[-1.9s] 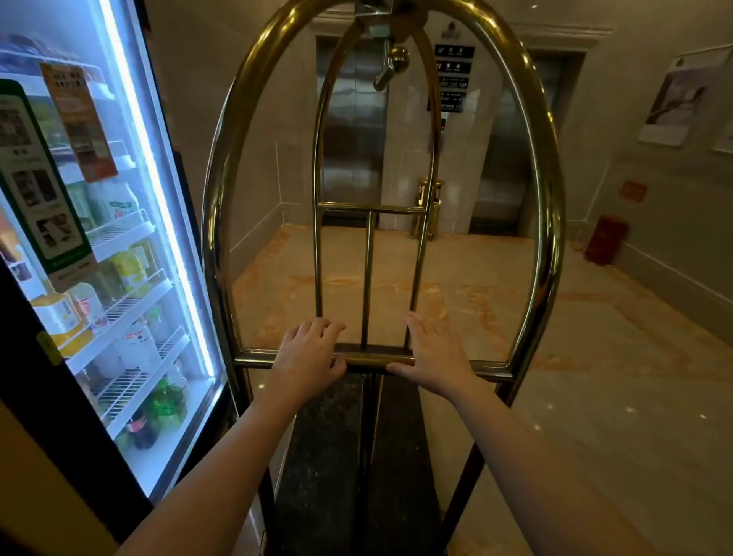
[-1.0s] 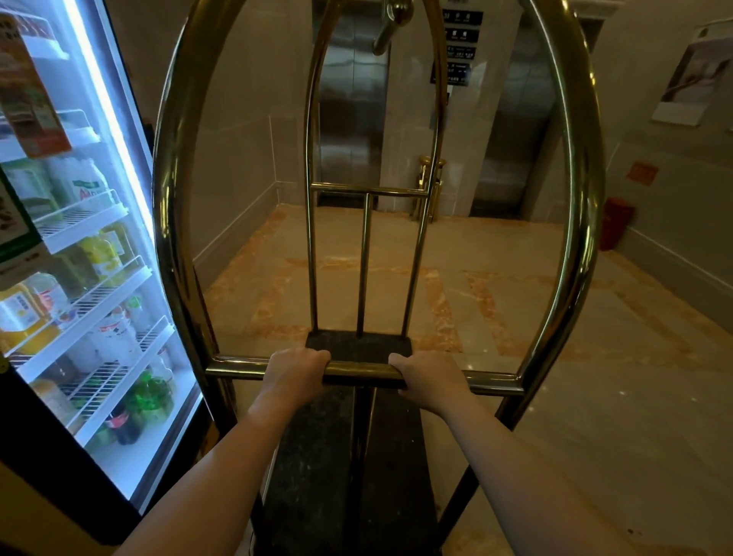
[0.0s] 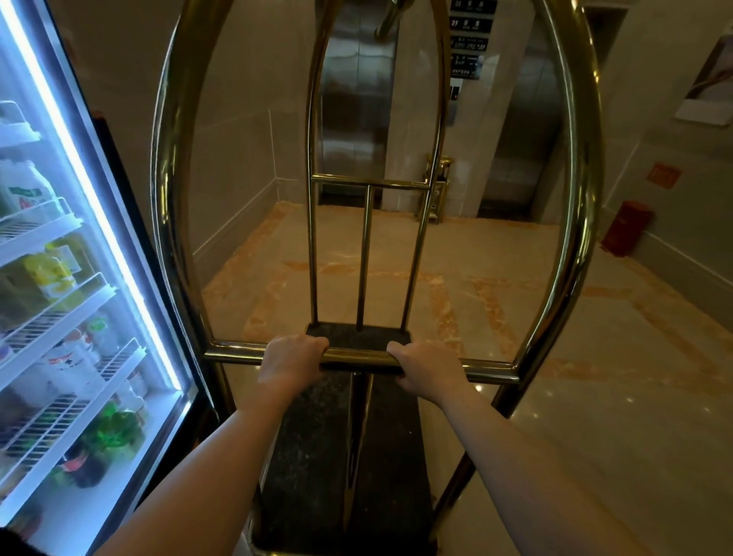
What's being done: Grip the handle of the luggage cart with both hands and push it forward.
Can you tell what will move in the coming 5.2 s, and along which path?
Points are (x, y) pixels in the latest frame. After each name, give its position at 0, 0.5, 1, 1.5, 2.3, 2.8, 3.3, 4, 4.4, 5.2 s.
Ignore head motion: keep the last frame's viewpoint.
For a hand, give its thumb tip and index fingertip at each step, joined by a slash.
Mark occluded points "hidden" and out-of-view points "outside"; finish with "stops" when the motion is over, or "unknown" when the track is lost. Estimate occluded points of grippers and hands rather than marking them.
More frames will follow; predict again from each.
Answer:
brass luggage cart: (362, 360) (386, 316) (375, 282) (358, 253) (361, 219) (369, 203) (376, 188) (381, 175) (381, 169) (370, 157)
left hand: (329, 357)/(323, 351) (357, 317)/(354, 312) (350, 284)/(349, 278) (336, 256)/(336, 251) (344, 223)/(343, 218) (355, 206)/(353, 202) (363, 190)/(362, 187) (370, 176)/(369, 173) (370, 170)/(369, 168) (360, 158)/(359, 156)
right hand: (395, 366)/(393, 354) (412, 322)/(411, 311) (396, 287)/(394, 275) (376, 259)/(374, 246) (376, 222)/(377, 215) (384, 203)/(386, 199) (388, 192)/(391, 188) (392, 176)/(393, 173) (391, 169)/(392, 166) (378, 157)/(379, 155)

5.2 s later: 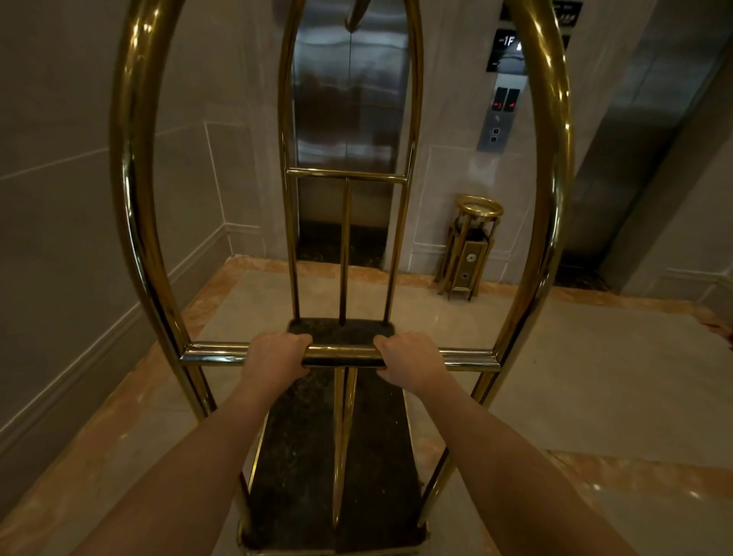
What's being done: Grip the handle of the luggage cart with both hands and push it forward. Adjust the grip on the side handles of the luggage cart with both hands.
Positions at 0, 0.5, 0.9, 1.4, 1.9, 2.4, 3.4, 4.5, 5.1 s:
brass luggage cart: (344, 355) (335, 293) (339, 260) (341, 233) (338, 211) (337, 199) (337, 194) (338, 191) (336, 181)
left hand: (309, 358)/(307, 346) (306, 297)/(305, 289) (311, 265)/(313, 258) (317, 238)/(319, 232) (319, 213)/(320, 208) (319, 200)/(321, 194) (321, 196)/(321, 189) (302, 146)/(299, 135) (269, 120)/(257, 108)
right hand: (373, 358)/(377, 344) (359, 298)/(363, 287) (360, 263)/(363, 255) (359, 234)/(362, 227) (354, 213)/(357, 208) (353, 201)/(354, 195) (356, 195)/(354, 190) stops

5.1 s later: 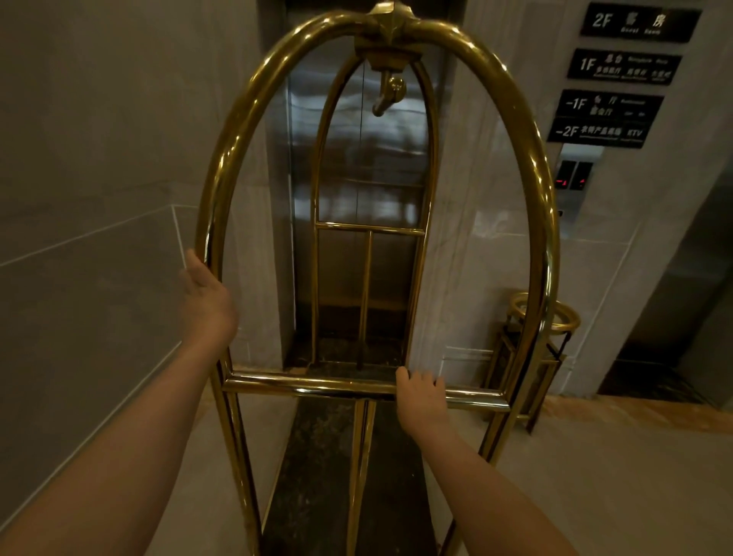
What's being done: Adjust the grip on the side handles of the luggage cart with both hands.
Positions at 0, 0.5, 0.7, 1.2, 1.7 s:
left hand: (217, 274)/(191, 248) (220, 291)/(187, 250) (221, 292)/(189, 249) (226, 283)/(193, 246) (238, 290)/(190, 247)
right hand: (400, 402)/(402, 376) (503, 308)/(513, 293) (524, 295)/(553, 278) (525, 288)/(551, 276) (522, 290)/(554, 272)

